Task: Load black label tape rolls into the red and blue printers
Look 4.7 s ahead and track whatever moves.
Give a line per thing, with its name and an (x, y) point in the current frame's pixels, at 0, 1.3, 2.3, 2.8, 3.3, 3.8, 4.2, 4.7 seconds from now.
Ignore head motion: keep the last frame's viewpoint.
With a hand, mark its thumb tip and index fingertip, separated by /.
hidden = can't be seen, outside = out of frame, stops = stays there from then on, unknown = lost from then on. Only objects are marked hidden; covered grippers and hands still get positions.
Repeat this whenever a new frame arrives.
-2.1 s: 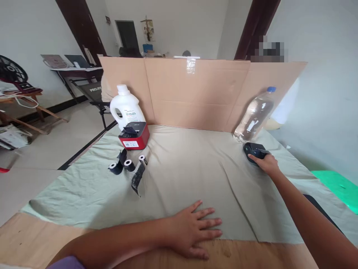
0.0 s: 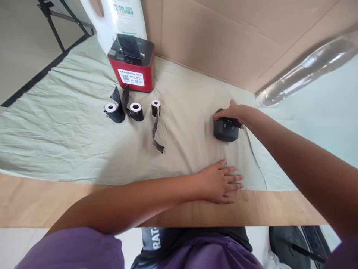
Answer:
small dark blue label printer: (225, 128) (225, 128) (226, 126) (235, 123) (242, 118) (241, 118) (237, 121) (237, 121)
right hand: (214, 120)/(231, 104) (214, 120)/(234, 100) (214, 117)/(225, 98) (223, 122)/(227, 103) (239, 100)/(233, 101) (239, 96)/(234, 88) (237, 112)/(230, 113) (229, 123)/(222, 118)

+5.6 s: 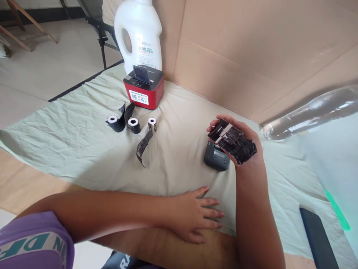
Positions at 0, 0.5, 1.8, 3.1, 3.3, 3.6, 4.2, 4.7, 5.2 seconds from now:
nearly empty black tape roll: (225, 134) (192, 167) (178, 144) (174, 151) stops
right hand: (232, 118)/(215, 118) (211, 130)/(213, 123) (182, 147)/(178, 139) (173, 153)/(176, 153) (173, 153)/(175, 154) (173, 152)/(175, 153) (173, 153)/(175, 155) (173, 152)/(175, 151) (171, 153)/(174, 154)

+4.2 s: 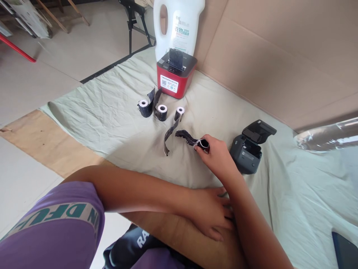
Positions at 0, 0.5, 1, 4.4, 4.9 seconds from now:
nearly empty black tape roll: (201, 145) (202, 145) (202, 145) (148, 121) (149, 121)
right hand: (198, 147)/(201, 149) (200, 146)/(202, 145) (197, 147)/(199, 148) (155, 122)/(140, 117) (164, 112)/(161, 105)

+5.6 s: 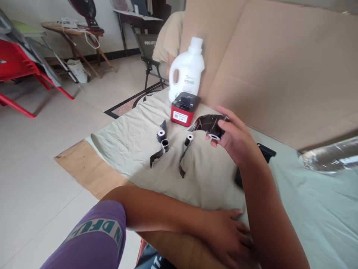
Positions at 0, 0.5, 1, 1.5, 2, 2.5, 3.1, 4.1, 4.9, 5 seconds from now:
black tape roll with white core: (215, 129) (289, 157) (322, 152) (300, 151) (287, 149) (290, 152) (285, 152) (268, 170) (264, 170) (264, 170)
left hand: (241, 268)/(256, 262) (301, 258)/(308, 263) (347, 150)/(332, 148) (306, 145)/(295, 150) (287, 142)/(280, 142) (301, 146)/(292, 144) (292, 152)/(284, 135) (269, 201)/(251, 202) (270, 207)/(251, 206) (270, 207)/(250, 206)
right hand: (216, 125)/(215, 109) (289, 171)/(300, 140) (324, 163)/(322, 142) (321, 165)/(307, 146) (314, 154)/(299, 147) (316, 156)/(302, 148) (307, 160)/(298, 146) (275, 174)/(272, 165) (267, 172)/(267, 167) (268, 172)/(267, 167)

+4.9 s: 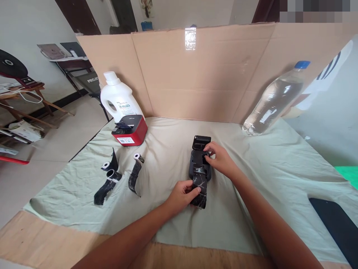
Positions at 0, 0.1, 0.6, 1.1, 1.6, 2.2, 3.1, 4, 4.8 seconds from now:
small dark blue label printer: (200, 163) (200, 163) (200, 163) (200, 163) (200, 163) (200, 163) (200, 163) (200, 166) (249, 145)
black tape roll with white core: (201, 157) (201, 157) (204, 153) (203, 154) (203, 158) (203, 158) (199, 172) (200, 177) (248, 158)
left hand: (204, 188)/(198, 194) (203, 188)/(198, 194) (185, 174)/(188, 182) (187, 153)/(189, 161) (196, 167)/(196, 173) (202, 187)/(191, 193) (196, 189)/(186, 197) (195, 186)/(185, 194) (244, 139)/(233, 137)
right hand: (207, 156)/(204, 152) (207, 156)/(205, 152) (206, 153)/(206, 150) (208, 157)/(205, 154) (207, 158)/(206, 155) (207, 157)/(207, 152) (203, 158)/(200, 150) (203, 157)/(207, 153) (255, 136)/(253, 135)

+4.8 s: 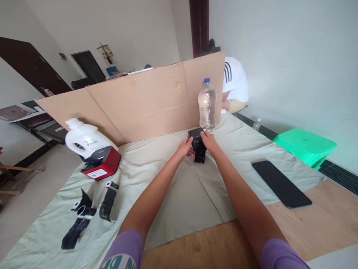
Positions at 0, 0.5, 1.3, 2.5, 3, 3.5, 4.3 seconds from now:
small dark blue label printer: (197, 140) (218, 137) (216, 136) (201, 140) stops
red and black label printer: (102, 164) (102, 164) (102, 164) (102, 161) (148, 163) (155, 169) (159, 170)
black tape roll with white core: (199, 149) (221, 145) hidden (207, 140) stops
left hand: (193, 136)/(190, 137) (215, 134)/(216, 138) (225, 145)/(217, 139) (90, 160)/(95, 157) (132, 175)/(127, 159) (143, 181)/(138, 166) (145, 184)/(143, 179)
right hand: (201, 132)/(204, 131) (221, 130)/(223, 130) (214, 140)/(224, 135) unknown

